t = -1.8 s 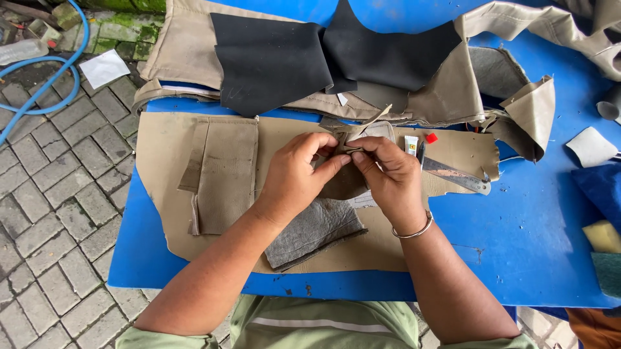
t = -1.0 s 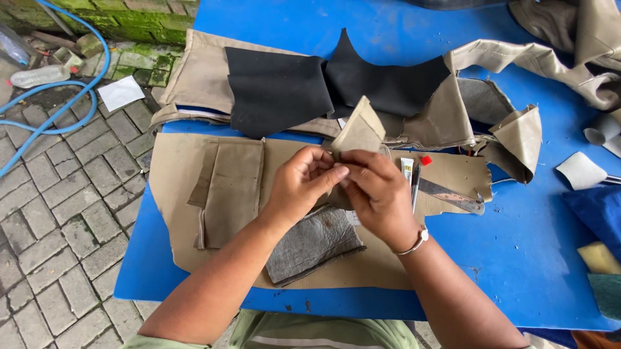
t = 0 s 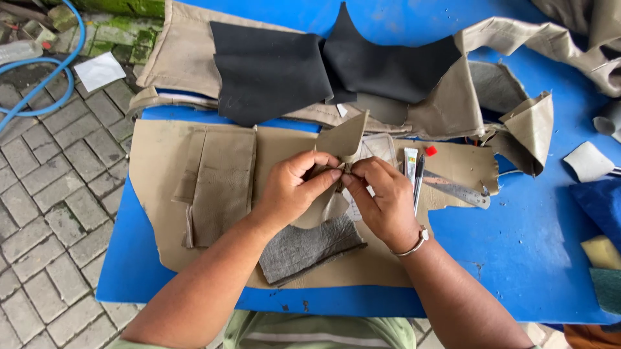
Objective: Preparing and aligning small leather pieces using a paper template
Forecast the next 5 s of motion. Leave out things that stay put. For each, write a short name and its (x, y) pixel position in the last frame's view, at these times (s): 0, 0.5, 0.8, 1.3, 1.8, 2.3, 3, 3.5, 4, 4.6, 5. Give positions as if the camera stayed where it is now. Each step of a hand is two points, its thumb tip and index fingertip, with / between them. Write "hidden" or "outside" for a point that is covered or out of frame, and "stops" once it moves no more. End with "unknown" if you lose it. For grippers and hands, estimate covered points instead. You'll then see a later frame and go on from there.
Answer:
small tan stitched leather piece: (338, 170) (332, 189) (336, 190) (340, 194) (341, 192) (339, 188) (339, 178) (343, 178) (344, 176) (340, 170) (342, 166)
left hand: (341, 172)/(341, 162) (337, 172)/(339, 161) (336, 173)/(329, 137) (337, 190)/(354, 154) (349, 193)/(349, 152) (341, 191)/(342, 146) (334, 176)/(328, 131) (343, 179)/(337, 138) (341, 178)/(339, 136) (341, 174)/(341, 134) (333, 170)/(329, 130)
right hand: (343, 175)/(352, 177) (349, 172)/(352, 180) (358, 164)/(354, 178) (361, 163)/(360, 176) (347, 174)/(347, 173) (347, 167)/(347, 164) (351, 169)/(355, 169) (357, 165)/(354, 166) (354, 167)/(357, 168) (352, 167)/(366, 175) (387, 148)/(396, 164)

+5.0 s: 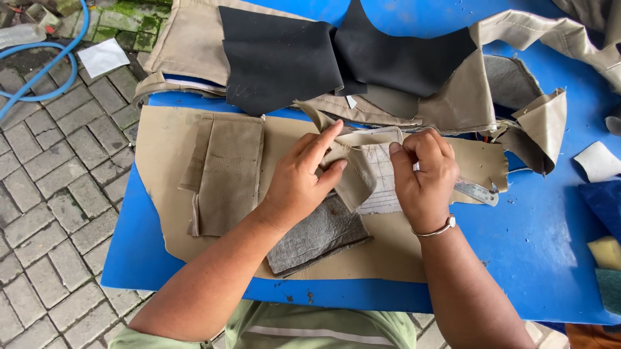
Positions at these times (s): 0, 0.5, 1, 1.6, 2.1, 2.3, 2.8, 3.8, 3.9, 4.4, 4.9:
left hand: (341, 163)/(339, 121) (338, 162)/(338, 119) (348, 172)/(354, 132) (344, 174)/(349, 136) (340, 168)/(346, 131) (323, 152)/(322, 112) (335, 164)/(337, 125) (329, 160)/(340, 130) (327, 159)/(340, 129) (331, 161)/(343, 136) (325, 151)/(331, 124)
right hand: (397, 142)/(405, 159) (387, 147)/(392, 140) (369, 154)/(366, 155) (359, 163)/(355, 160) (357, 166)/(357, 169) (357, 166)/(361, 164) (390, 147)/(390, 153) (395, 145)/(394, 152) (389, 144)/(388, 151) (354, 167)/(365, 169) (379, 150)/(374, 137)

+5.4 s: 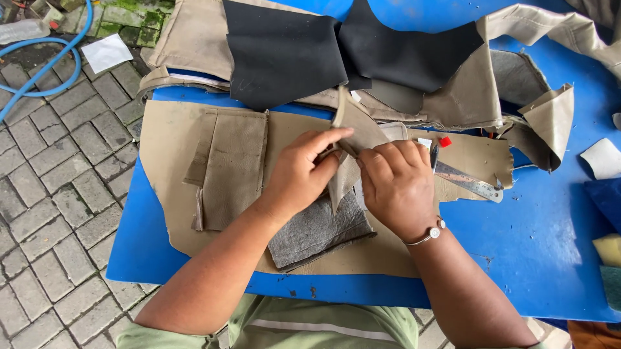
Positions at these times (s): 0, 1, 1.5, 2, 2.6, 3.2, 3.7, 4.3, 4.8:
small tan stitched leather piece: (351, 148) (351, 152) (351, 155) (353, 156) (355, 148) (353, 163) (349, 197) (349, 160) (356, 171)
left hand: (336, 150)/(353, 125) (343, 163)/(345, 133) (356, 168)/(352, 132) (355, 176)/(357, 130) (347, 170)/(362, 137) (347, 159)/(351, 140) (352, 170)/(358, 171) (350, 160)/(350, 149) (351, 155)/(350, 154)
right hand: (361, 156)/(362, 156) (369, 151)/(366, 152) (363, 158)/(362, 160) (365, 158)/(368, 161) (384, 153)/(386, 156) (376, 153)/(375, 154) (370, 154)/(367, 152) (362, 159)/(364, 146) (380, 153)/(386, 145)

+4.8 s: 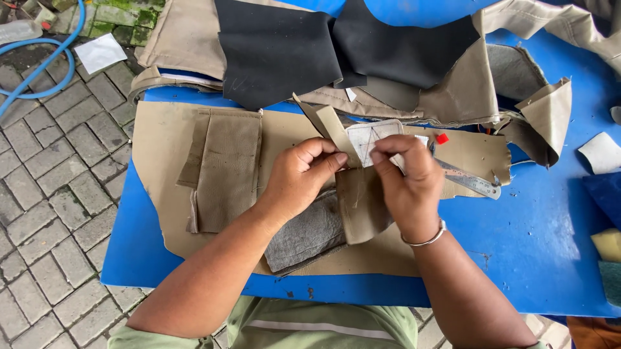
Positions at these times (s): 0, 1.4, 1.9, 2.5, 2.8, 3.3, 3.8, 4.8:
small tan stitched leather piece: (352, 172) (351, 174) (347, 172) (360, 163) (361, 154) (363, 158) (360, 156) (364, 165)
left hand: (346, 155)/(345, 154) (349, 156)/(340, 162) (346, 154)/(336, 162) (353, 165)/(363, 147) (353, 167)/(358, 137) (356, 164)/(354, 156) (347, 156)/(345, 155) (353, 163)/(350, 158)
right hand: (376, 152)/(381, 145) (370, 151)/(374, 153) (373, 158)/(388, 140) (374, 151)/(372, 142) (369, 155)/(372, 149) (364, 159)/(370, 153) (359, 165)/(367, 159) (363, 165)/(370, 162)

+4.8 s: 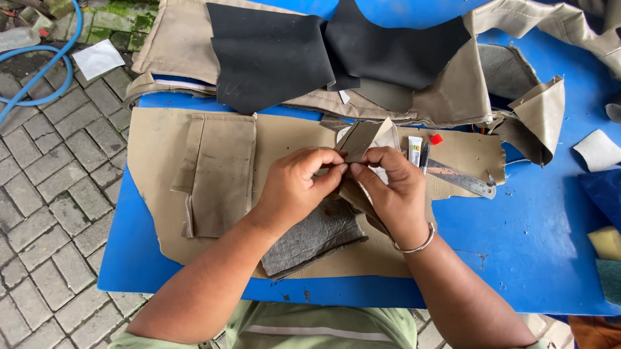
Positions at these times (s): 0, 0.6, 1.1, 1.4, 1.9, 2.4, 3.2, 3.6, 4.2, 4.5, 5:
small tan stitched leather piece: (357, 167) (354, 183) (365, 170) (362, 167) (355, 157) (351, 149) (363, 149) (357, 152) (360, 149) (361, 150) (348, 171)
left hand: (345, 165)/(342, 161) (339, 171)/(339, 172) (341, 165)/(337, 165) (351, 170)/(343, 162) (348, 165)/(345, 157) (348, 175)/(349, 169) (341, 162)/(337, 163) (343, 164)/(346, 161) (341, 154)/(344, 158) (360, 188)/(350, 154) (342, 167)/(345, 164)
right hand: (356, 167)/(363, 164) (349, 173)/(355, 171) (365, 161)/(373, 160) (362, 159)/(369, 160) (361, 157)/(380, 135) (354, 173)/(359, 161) (368, 156)/(384, 141) (361, 163)/(372, 146) (363, 160)/(381, 137) (363, 163)/(383, 130) (340, 172)/(365, 128)

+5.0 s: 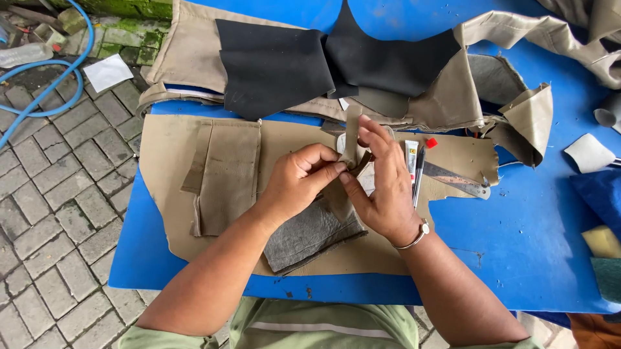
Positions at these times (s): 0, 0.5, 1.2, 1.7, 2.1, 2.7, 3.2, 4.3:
small tan stitched leather piece: (347, 170) (346, 175) (351, 173) (351, 169) (357, 130) (353, 136) (355, 141) (360, 141)
left hand: (342, 167)/(344, 164) (344, 160)/(338, 160) (346, 128)/(335, 121) (357, 155)/(341, 143) (344, 140)/(345, 126) (351, 145)/(350, 136) (343, 145)/(343, 127) (356, 152)/(355, 146)
right hand: (340, 170)/(362, 128) (353, 161)/(355, 166) (370, 140)/(374, 144) (367, 144)/(371, 143) (373, 154)/(372, 141) (358, 150)/(365, 144) (370, 144)/(374, 137) (367, 147)/(369, 139)

